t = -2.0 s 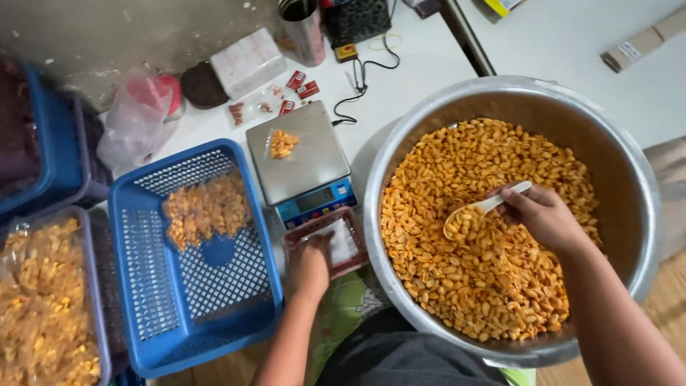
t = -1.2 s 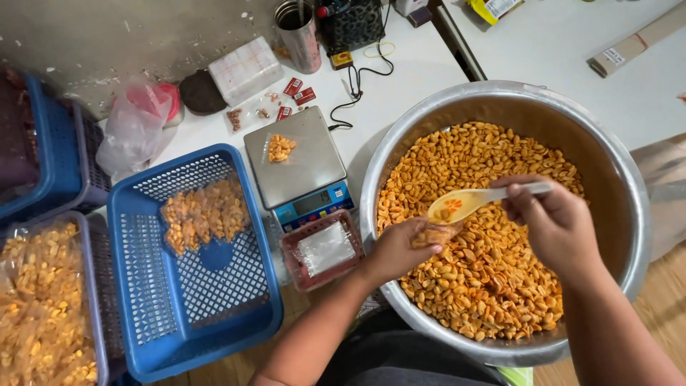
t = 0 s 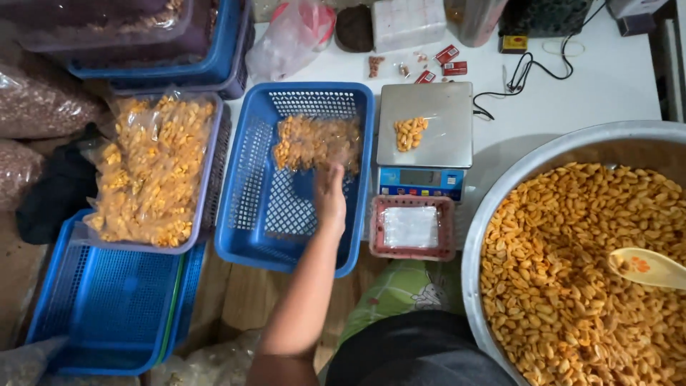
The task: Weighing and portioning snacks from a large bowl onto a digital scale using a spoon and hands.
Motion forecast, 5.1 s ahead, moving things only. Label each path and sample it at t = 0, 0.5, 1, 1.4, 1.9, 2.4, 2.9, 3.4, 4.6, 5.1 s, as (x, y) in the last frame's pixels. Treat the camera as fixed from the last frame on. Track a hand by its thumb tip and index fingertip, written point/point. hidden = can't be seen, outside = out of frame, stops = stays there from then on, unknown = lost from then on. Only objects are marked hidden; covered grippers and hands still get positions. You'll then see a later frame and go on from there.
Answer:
white plastic spoon: hidden (648, 244) (628, 296) (670, 273) (650, 257) (675, 288) (656, 279) (685, 279) (617, 276) (674, 298)
small clear snack bag: (411, 132) (411, 132) (411, 132) (411, 132) (411, 132) (364, 148) (323, 162) hidden hidden hidden
small clear snack bag: hidden hidden hidden (519, 252) (541, 267) (410, 132) (414, 142) (414, 142) (414, 142) (388, 155)
small clear snack bag: hidden hidden hidden hidden hidden hidden hidden hidden (547, 276) (421, 116)
left hand: (343, 163)/(338, 159) (414, 219)/(413, 212) (405, 222)/(414, 215) (523, 260)/(526, 255) (548, 287)/(558, 268) (439, 159)/(436, 158) (331, 162)/(318, 154) (409, 218)/(404, 219) (551, 295)/(556, 268) (436, 124)/(437, 121)

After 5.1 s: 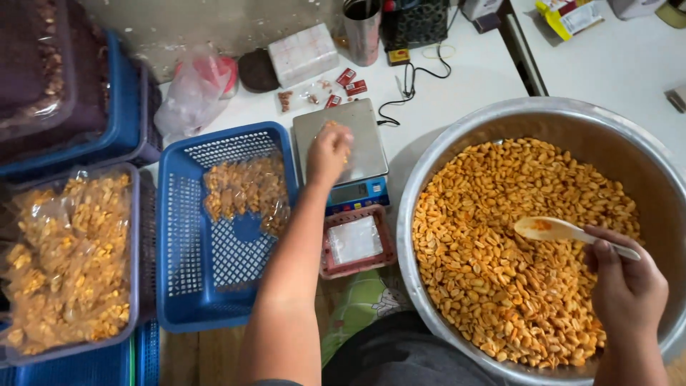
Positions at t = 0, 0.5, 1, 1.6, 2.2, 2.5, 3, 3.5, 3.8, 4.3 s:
white plastic spoon: (570, 232) (578, 216) (631, 203) (586, 252) (530, 229) (566, 207) (589, 227) (605, 249) (608, 255) (573, 260)
small clear snack bag: (313, 174) (294, 190) (258, 230) stops
small clear snack bag: (333, 132) (331, 133) (331, 133) (331, 133) (331, 133) (331, 133) (338, 120) (461, 238) (470, 255) (441, 208)
small clear snack bag: hidden hidden hidden hidden (475, 250) (459, 250) (381, 199) (322, 160) stops
left hand: (348, 136)/(349, 133) (274, 184)/(283, 182) (291, 202)/(283, 195) (350, 223)/(360, 221) (478, 262)/(476, 247) (452, 241)/(464, 236) (356, 156)/(342, 125) (448, 223)/(450, 218) (463, 242)/(471, 236) (424, 192)/(439, 197)
right hand: (602, 241)/(589, 231) (622, 222)/(607, 213) (662, 212)/(653, 201) (616, 253)/(595, 249) (573, 244)/(547, 230) (599, 232)/(584, 218) (628, 242)/(613, 233) (644, 261)/(630, 250) (644, 268)/(632, 257) (600, 265)/(588, 257)

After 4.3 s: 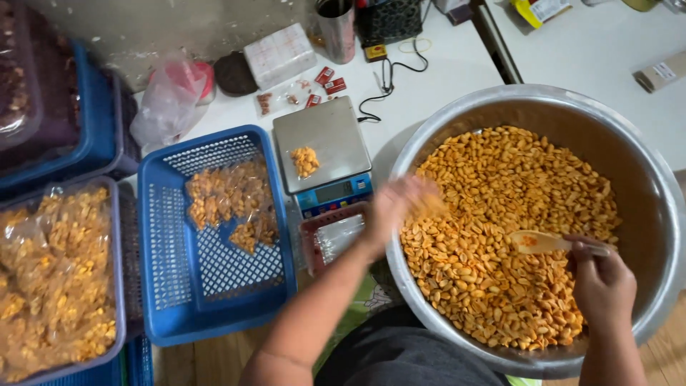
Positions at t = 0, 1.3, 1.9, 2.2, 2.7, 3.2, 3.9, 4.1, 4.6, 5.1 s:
white plastic spoon: (557, 243) (588, 202) (550, 253) (542, 242) (522, 224) (512, 224) (534, 234) (537, 226) (516, 218) (496, 213)
small clear snack bag: hidden hidden hidden hidden (350, 212) (477, 238) (331, 160) (324, 164) stops
left hand: (408, 187)/(423, 191) (253, 226)/(224, 206) (352, 254)/(345, 241) (330, 239)/(337, 231) (357, 211)/(368, 215) (475, 259)/(469, 242) (344, 171)/(330, 146) (348, 209)/(349, 198) (335, 228)/(338, 215) (460, 245)/(457, 226)
right hand: (583, 247)/(572, 239) (625, 199)/(621, 218) (585, 251)/(566, 248) (579, 237)/(558, 234) (554, 218)/(532, 217) (549, 242)/(520, 226) (561, 233)/(549, 231) (566, 225)/(547, 222) (548, 214)/(531, 212) (531, 218)/(512, 210)

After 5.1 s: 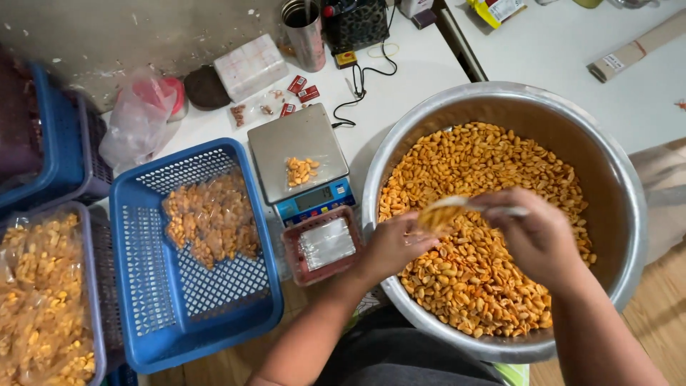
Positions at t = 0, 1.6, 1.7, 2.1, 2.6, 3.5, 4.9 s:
white plastic spoon: (467, 206) hidden (524, 170) (482, 209) (499, 208) (485, 185) (501, 198)
small clear snack bag: (301, 170) (191, 241) hidden hidden hidden hidden hidden
small clear snack bag: (424, 232) (280, 154) (280, 154) (280, 154) (280, 154) (280, 154) (425, 230)
small clear snack bag: hidden hidden hidden hidden (307, 213) (420, 240) (290, 168)
left hand: (438, 240)/(435, 221) (219, 254)/(191, 229) (210, 250)/(187, 225) (318, 255)/(333, 238) (311, 209)/(327, 209) (420, 237)/(433, 231) (436, 245)/(434, 203)

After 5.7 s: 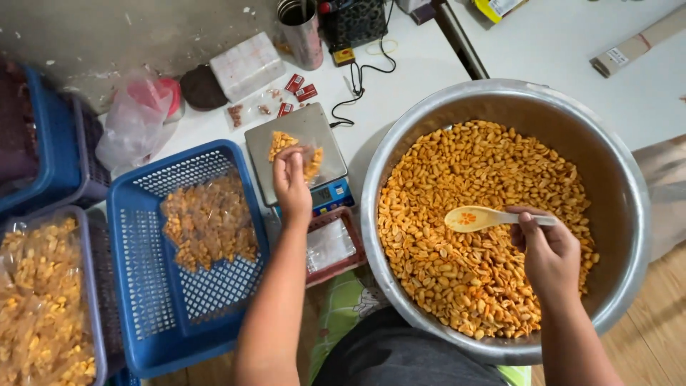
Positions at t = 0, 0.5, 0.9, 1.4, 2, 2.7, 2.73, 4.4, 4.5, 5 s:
white plastic spoon: (496, 218) (481, 212) (501, 207) (510, 203) (525, 214) (529, 214) (529, 213) (583, 242) (562, 251) (540, 233)
small clear snack bag: (282, 144) (282, 144) (282, 144) (282, 144) (299, 136) (452, 251) (452, 251) hidden hidden hidden
small clear snack bag: (311, 163) (408, 234) (434, 247) (434, 246) (362, 207) (285, 165) (285, 165) hidden hidden hidden
left hand: (296, 156)/(300, 153) (421, 253)/(427, 218) (444, 262)/(449, 237) (450, 262)/(453, 234) (312, 144)/(298, 124) (451, 273)/(460, 236) (452, 272)/(460, 235) (336, 255)/(332, 247) (325, 262)/(334, 234) (319, 217)/(332, 216)
right hand: (525, 214)/(508, 211) (506, 210)/(493, 207) (537, 203)/(519, 199) (550, 202)/(533, 196) (562, 213)/(549, 208) (570, 212)/(553, 206) (570, 211)/(555, 205) (589, 265)/(596, 239) (573, 251)/(569, 243) (572, 227)/(554, 225)

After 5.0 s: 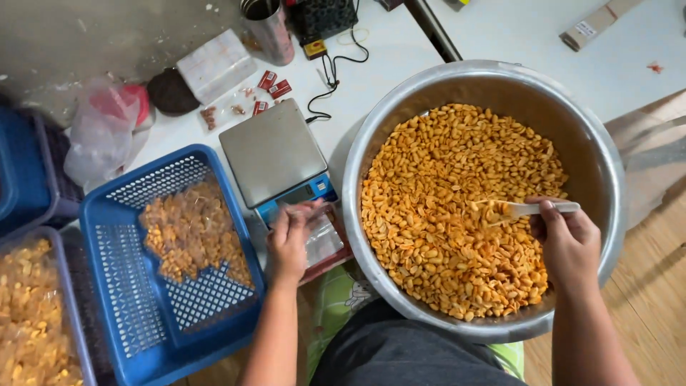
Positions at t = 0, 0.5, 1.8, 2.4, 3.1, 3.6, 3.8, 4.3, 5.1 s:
white plastic spoon: (517, 210) (480, 203) (533, 185) (541, 174) (540, 223) (507, 205) (497, 187) (481, 187) (514, 204)
small clear snack bag: (303, 216) (447, 229) (454, 211) (439, 218) (276, 173) stops
small clear snack bag: hidden hidden hidden hidden hidden (322, 216) (409, 228) (436, 219) (268, 144)
left hand: (297, 214)/(310, 212) (446, 248)/(445, 229) (452, 229)/(450, 224) (422, 213)/(441, 218) (314, 250)/(326, 234) (312, 202)/(321, 207) (414, 236)/(419, 232) (437, 240)/(435, 216) (312, 161)/(276, 148)
right hand: (546, 202)/(529, 201) (508, 218)/(485, 206) (571, 177)/(549, 175) (581, 167)/(559, 166) (559, 216)/(543, 220) (532, 194)/(512, 198) (527, 178)/(507, 178) (516, 185)/(498, 177) (547, 199)/(533, 196)

